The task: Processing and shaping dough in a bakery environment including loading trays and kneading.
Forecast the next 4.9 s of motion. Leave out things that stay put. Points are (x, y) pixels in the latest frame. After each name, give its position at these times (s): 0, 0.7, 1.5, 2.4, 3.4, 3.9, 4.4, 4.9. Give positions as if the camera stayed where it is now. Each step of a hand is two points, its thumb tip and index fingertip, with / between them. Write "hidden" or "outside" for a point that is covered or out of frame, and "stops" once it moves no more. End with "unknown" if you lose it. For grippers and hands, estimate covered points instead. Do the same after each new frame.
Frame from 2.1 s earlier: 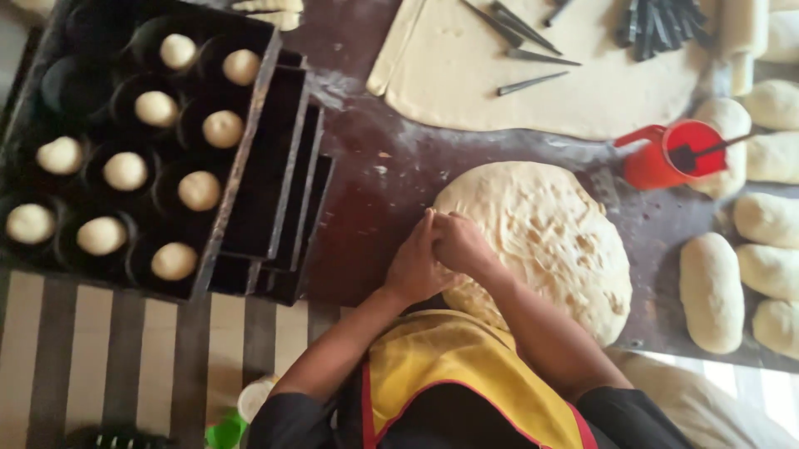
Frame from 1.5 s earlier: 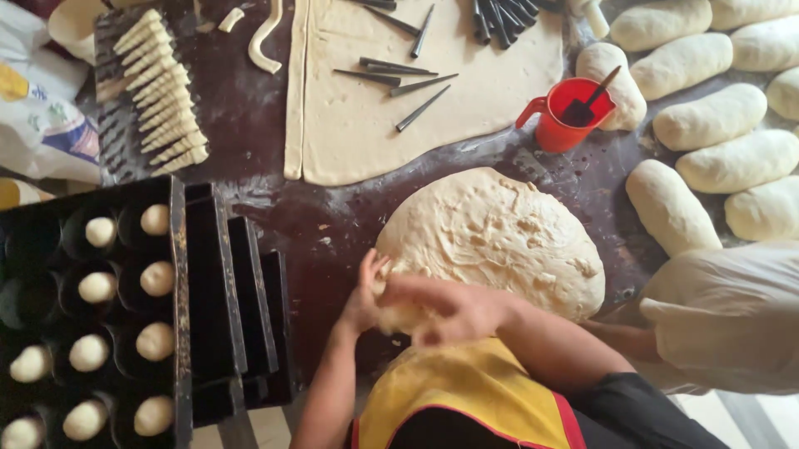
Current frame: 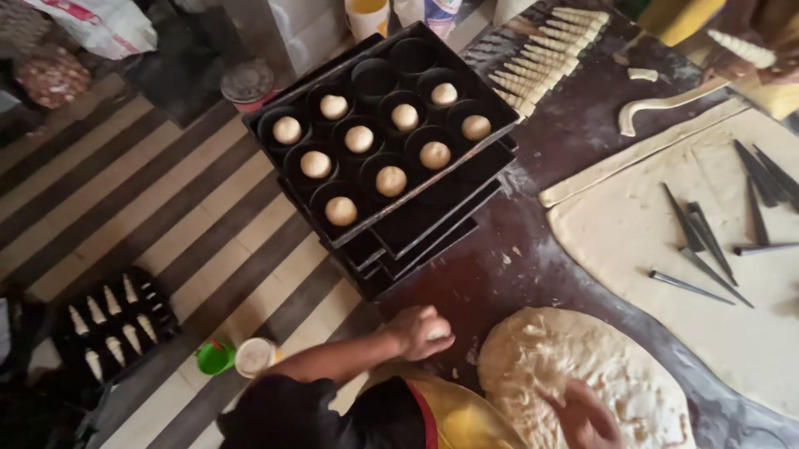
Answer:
small dough ball: (437, 332) hidden hidden (455, 299) (459, 304) hidden hidden hidden
left hand: (450, 335)/(442, 331) (448, 307)/(444, 310) (465, 296)/(468, 292) (470, 301)/(468, 298) (475, 309)/(472, 304) (452, 329)/(456, 324) (465, 336)/(466, 331) (461, 324)/(463, 320)

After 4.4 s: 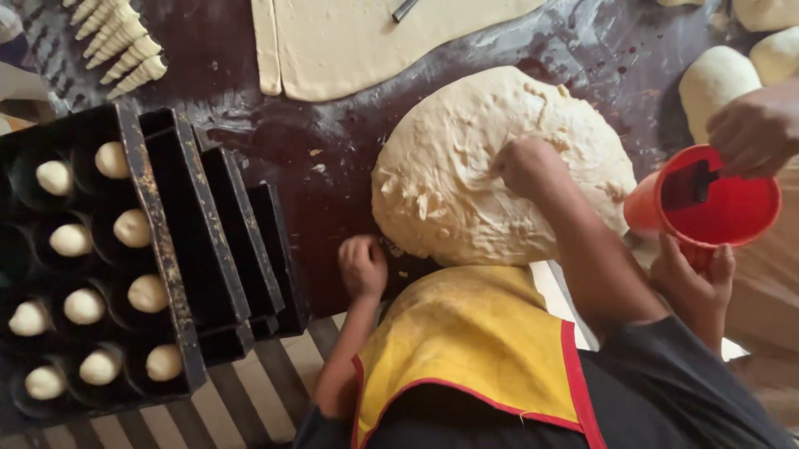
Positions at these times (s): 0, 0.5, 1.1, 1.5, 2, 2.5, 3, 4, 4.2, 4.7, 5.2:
small dough ball: hidden hidden hidden hidden hidden (356, 267) (373, 276) (389, 271) (363, 279) hidden hidden
left hand: (367, 241)/(363, 238) (354, 239)/(351, 235) (328, 240)/(323, 242) (350, 263)/(354, 259) (354, 255)/(355, 252) (361, 266)/(359, 253) (376, 266)/(381, 246) (405, 267)/(405, 266) (384, 280)/(378, 272) (361, 225)/(345, 213) (363, 232)/(358, 229)
right hand: (500, 170)/(493, 168) (488, 168)/(482, 167) (440, 247)/(436, 245) (439, 252)/(444, 249) (431, 251)/(438, 241) (427, 275)/(427, 264) (387, 299)/(377, 267) (417, 247)/(416, 245) (439, 226)/(434, 222) (439, 233)/(456, 227) (452, 229)/(474, 237)

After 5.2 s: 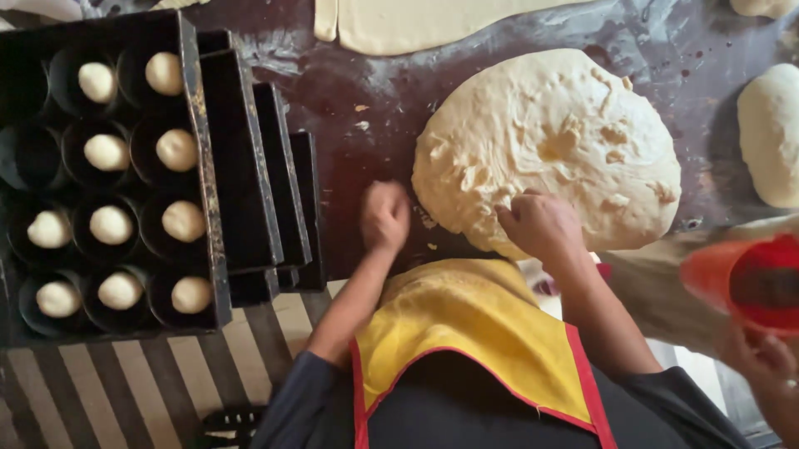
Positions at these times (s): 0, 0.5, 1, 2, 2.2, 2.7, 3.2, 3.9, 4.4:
small dough ball: hidden hidden hidden (376, 203) (369, 206) (393, 210) (412, 227) hidden hidden
left hand: (399, 203)/(394, 199) (390, 217)/(390, 218) (379, 217)/(378, 215) (390, 193)/(365, 179) (386, 227)/(345, 198) (392, 210)/(392, 190) (426, 245)/(424, 213) (409, 201)/(397, 192) (395, 207)/(392, 208)
right hand: (499, 210)/(517, 222) (468, 242)/(488, 245) (462, 234)/(475, 233) (457, 235)/(448, 219) (464, 224)/(459, 207) (441, 218)/(439, 209) (433, 219)/(433, 221) (493, 199)/(506, 179) (489, 191)/(508, 148)

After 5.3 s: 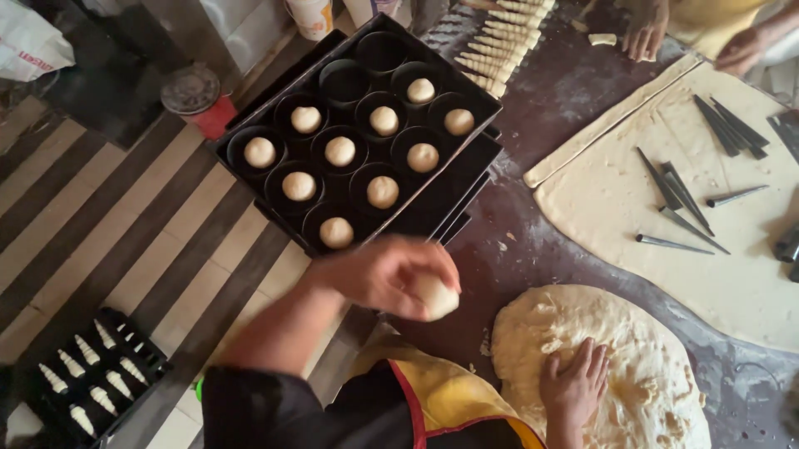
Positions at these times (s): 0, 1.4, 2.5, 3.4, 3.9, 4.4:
small dough ball: (433, 296) (338, 89) stops
left hand: (428, 311)/(453, 284) (557, 70)/(587, 51) (648, 370)/(653, 386) (659, 372)/(646, 348) (527, 355)/(545, 325) (491, 305)/(471, 313)
right hand: (555, 354)/(591, 338) (583, 374)/(628, 373) (628, 409)/(638, 385) outside outside (624, 402)/(658, 404)

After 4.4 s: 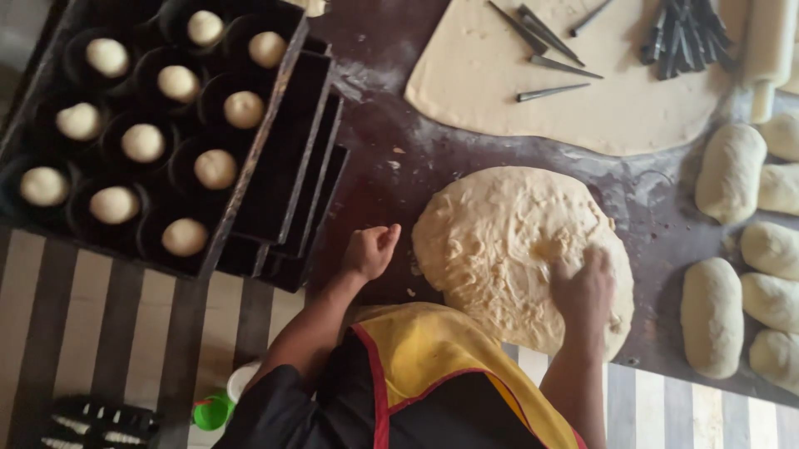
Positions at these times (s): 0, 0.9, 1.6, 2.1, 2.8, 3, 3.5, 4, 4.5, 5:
small dough ball: hidden hidden (464, 270) (470, 279) (434, 252) (416, 249) (437, 254) (443, 259) hidden hidden
left hand: (401, 229)/(388, 244) (390, 276)/(381, 255) (462, 303)/(483, 234) (464, 280)/(469, 257) (440, 248)/(446, 222) (420, 249)/(432, 232) (439, 268)/(447, 236) (440, 268)/(453, 241) (374, 243)/(363, 222) (405, 235)/(401, 232)
right hand: (553, 262)/(584, 250) (410, 251)/(407, 234) (465, 254)/(467, 237) (480, 291)/(466, 264) (470, 276)/(468, 230) (491, 243)/(489, 228) (453, 252)/(446, 242) (450, 257)/(442, 241) (501, 280)/(487, 274) (464, 274)/(470, 264)

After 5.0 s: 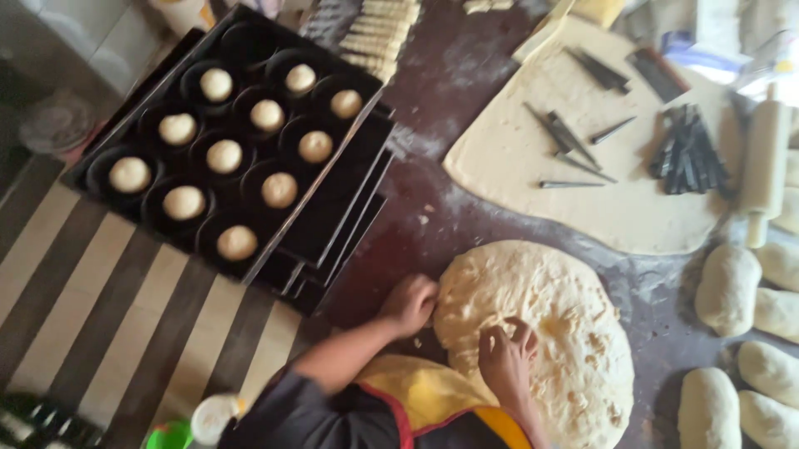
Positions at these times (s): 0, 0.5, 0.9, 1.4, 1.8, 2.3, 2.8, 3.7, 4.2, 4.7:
left hand: (428, 292)/(425, 289) (425, 305)/(426, 303) (427, 287)/(427, 285) (424, 286)/(424, 284) (424, 271)/(424, 261) (404, 266)/(406, 256) (396, 270)/(399, 261) (413, 258)/(412, 258) (409, 254)/(412, 250) (374, 252)/(385, 260)
right hand: (481, 339)/(487, 330) (495, 332)/(503, 344) (485, 329)/(491, 339) (521, 329)/(523, 330) (504, 357)/(514, 349) (466, 347)/(473, 333) (449, 350)/(452, 353) (463, 337)/(459, 325) (470, 336)/(467, 326) (468, 329)/(465, 316)

